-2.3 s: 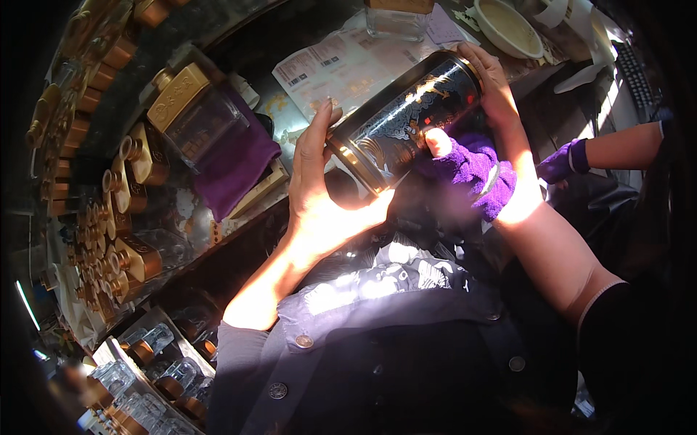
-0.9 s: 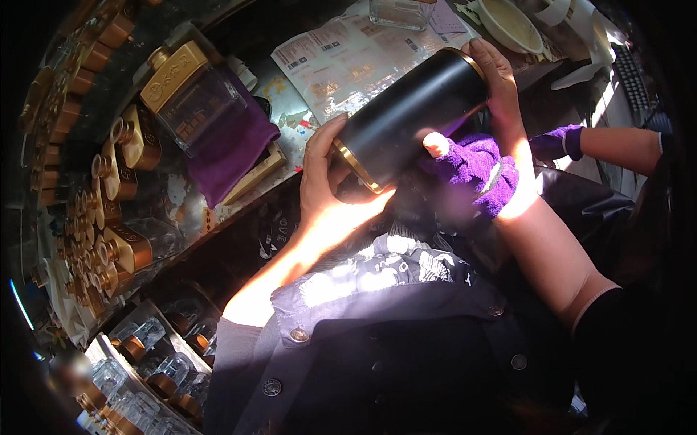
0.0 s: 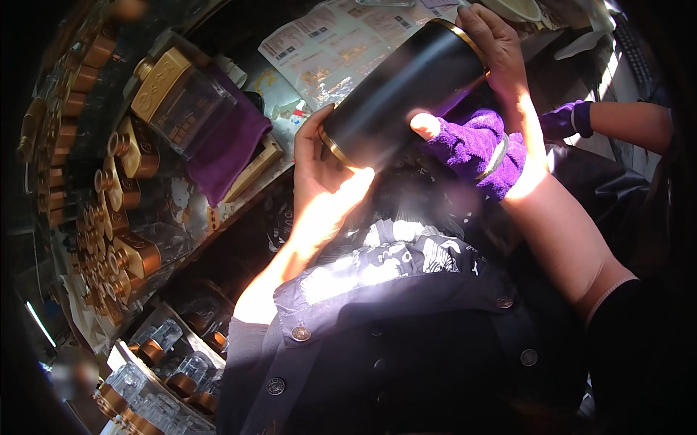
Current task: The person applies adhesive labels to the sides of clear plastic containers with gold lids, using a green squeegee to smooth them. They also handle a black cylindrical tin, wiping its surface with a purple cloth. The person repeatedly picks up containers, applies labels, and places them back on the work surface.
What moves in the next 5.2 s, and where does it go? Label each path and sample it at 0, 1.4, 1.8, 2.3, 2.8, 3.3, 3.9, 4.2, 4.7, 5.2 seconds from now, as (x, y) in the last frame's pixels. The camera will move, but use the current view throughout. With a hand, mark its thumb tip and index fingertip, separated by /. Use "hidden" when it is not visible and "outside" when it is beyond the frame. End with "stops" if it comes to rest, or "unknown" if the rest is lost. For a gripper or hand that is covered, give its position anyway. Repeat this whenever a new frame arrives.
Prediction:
black cylindrical tin with gold rims: (403, 96) (418, 79) (410, 84) (386, 92) (356, 102) (349, 100) (447, 103) (507, 146) hidden hidden
left hand: (377, 168)/(329, 105) (359, 107)/(356, 77) (353, 122)/(347, 86) (306, 139)/(317, 110) (288, 170)/(291, 119) (320, 188)/(286, 115) (394, 201)/(339, 100) (393, 188)/(382, 135) (380, 203)/(366, 164) (366, 179)/(352, 159)
right hand: (464, 10)/(452, 19) (479, 19)/(480, 37) (472, 20)/(471, 33) (444, 1)/(444, 17) outside/(408, 6) outside/(404, 2) (520, 36)/(505, 16) (518, 125)/(529, 128) (411, 126)/(410, 122) (394, 122)/(396, 122)

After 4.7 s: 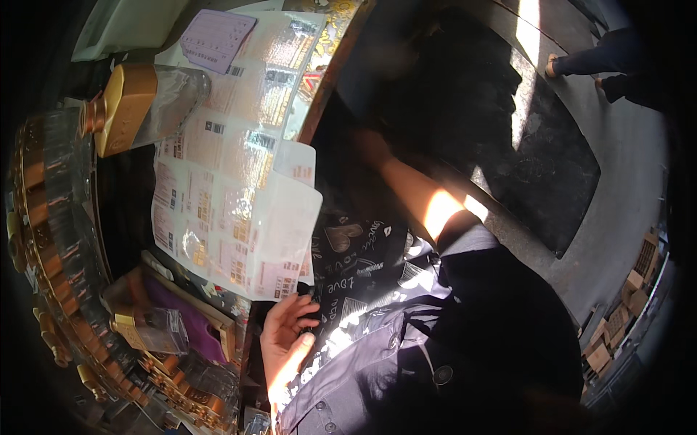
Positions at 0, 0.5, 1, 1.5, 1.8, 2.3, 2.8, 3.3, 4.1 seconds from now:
clear square bottle with gold top: (150, 330) (150, 330) (150, 330) (150, 330) (150, 330) (148, 325) (153, 313) stops
green squeegee: hidden hidden hidden hidden (412, 251) (198, 305) (204, 307) (205, 304) (182, 281)
left hand: (315, 335)/(292, 293) (294, 319)/(283, 285) (315, 328)/(302, 291) unknown
right hand: (352, 140)/(350, 135) (337, 140)/(341, 136) (329, 126)/(332, 124) (388, 154)/(395, 172) (350, 205)/(377, 218) (154, 308)/(162, 282) (164, 313)/(166, 278) (167, 312)/(167, 277) (140, 267)/(158, 273)

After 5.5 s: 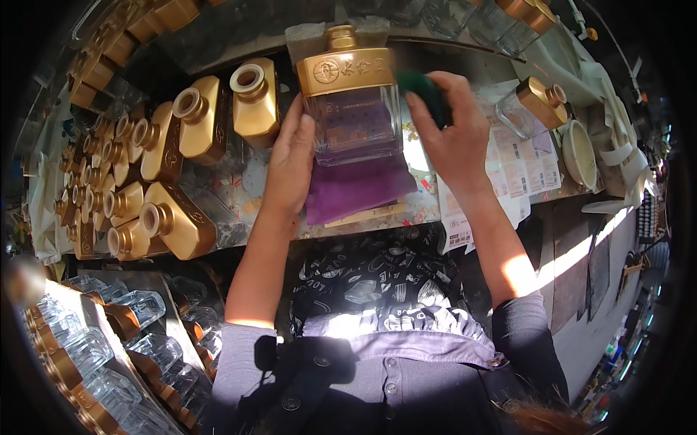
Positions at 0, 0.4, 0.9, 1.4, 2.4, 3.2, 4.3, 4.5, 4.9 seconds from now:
clear square bottle with gold top: (351, 103) (355, 102) (349, 101) (385, 92) (363, 95) stops
clear square bottle with gold top: (530, 109) (530, 109) (530, 109) (530, 109) (552, 94) (562, 110) stops
green squeegee: (425, 96) (349, 182) (380, 188) (407, 159) (571, 120) (531, 150) (508, 246) (508, 247) (512, 228)
lilac paper card: (542, 141) (542, 141) (542, 141) (542, 141) (542, 141) (537, 117) (481, 87) stops
left hand: (308, 116)/(307, 94) (289, 111)/(310, 91) (339, 165)/(292, 96) (372, 149)/(340, 74) (356, 142)/(330, 70) (355, 142)/(327, 71) (355, 140)/(334, 69) (359, 140)/(336, 70) (360, 146)/(328, 73)
right hand: (407, 100)/(424, 81) (374, 178)/(362, 167) (392, 191)/(386, 177) (413, 86)/(399, 70) (570, 83)/(576, 81) (530, 125)/(536, 121) (520, 214)/(514, 188) (521, 212)/(525, 208) (517, 197)/(508, 206)

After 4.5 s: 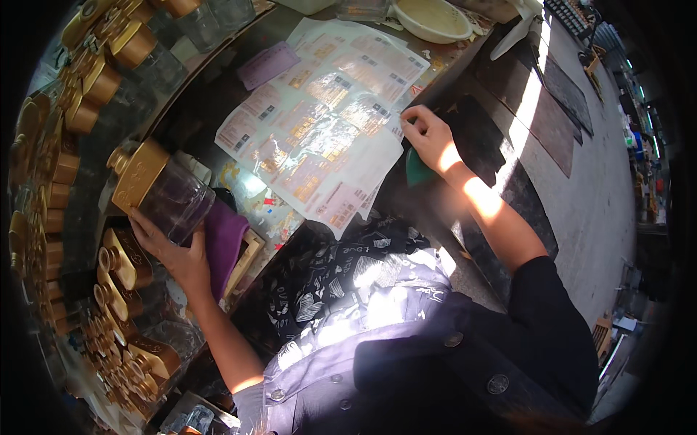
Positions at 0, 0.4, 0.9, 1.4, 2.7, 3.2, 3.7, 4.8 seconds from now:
clear square bottle with gold top: (163, 192) (160, 196) (166, 187) (164, 193) (170, 191) (167, 197) (167, 206) (166, 192)
green squeegee: (418, 169) (410, 147) (429, 145) (428, 150) (277, 180) (385, 49) (444, 34) (232, 209)
clear label with barcode: (367, 113) (363, 116) (379, 120) (387, 124) (193, 182) (344, 16) (430, 15) (163, 212)
left hand: (196, 220)/(133, 206) (200, 224)/(132, 212) (137, 213)/(142, 198) (138, 213)/(143, 198) (156, 228)/(146, 212) (162, 241)/(148, 227) (157, 245)/(147, 233) (177, 224)/(149, 211)
right hand: (401, 128)/(406, 118) (386, 118)/(391, 130) (402, 122)/(399, 125) (403, 124)/(405, 125) (215, 173)/(201, 152) (350, 26)/(350, 26) (436, 22)/(443, 20) (182, 190)/(183, 167)

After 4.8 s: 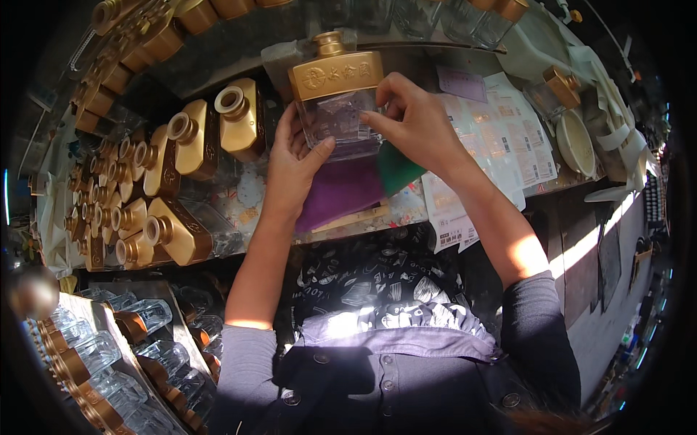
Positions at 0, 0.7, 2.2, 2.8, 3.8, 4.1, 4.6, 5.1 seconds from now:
green squeegee: (397, 169) (386, 137) (392, 127) (414, 114) (425, 173) (418, 159) (418, 164) (418, 165)
clear label with barcode: (342, 117) (339, 121) (343, 128) (344, 129) (345, 133) (344, 129) stops
left hand: (333, 138)/(299, 102) (318, 119)/(290, 95) (336, 131)/(292, 86) (313, 95)/(295, 75) (322, 114)/(286, 87) (324, 121)/(294, 93) (312, 121)/(293, 96) (321, 130)/(291, 96)
right hand: (368, 117)/(381, 101) (349, 86)/(351, 73) (393, 114)/(395, 101) (422, 69)/(406, 82) (367, 142)/(382, 116) (364, 111)/(376, 99) (368, 114)/(372, 106) (369, 115)/(374, 106)

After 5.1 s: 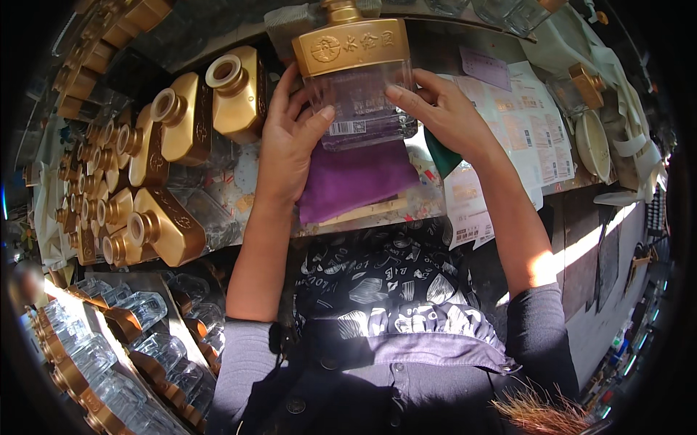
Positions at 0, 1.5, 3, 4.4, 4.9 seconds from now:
clear square bottle with gold top: (357, 80) (342, 85) (303, 98) (342, 85) (343, 85)
clear square bottle with gold top: (576, 90) (576, 90) (577, 102) stops
green squeegee: (441, 154) (428, 157) (613, 135) (430, 171) (430, 172)
clear label with barcode: (355, 107) (348, 109) (303, 120) (347, 105) (345, 104)
left hand: (334, 109)/(299, 68) (326, 125)/(285, 82) (284, 133)/(250, 101) (325, 116)/(295, 80) (316, 114)/(295, 80)
right hand: (390, 94)/(394, 84) (376, 93)/(378, 95) (595, 99)/(592, 83) (377, 106)/(389, 103) (380, 108)/(388, 104)

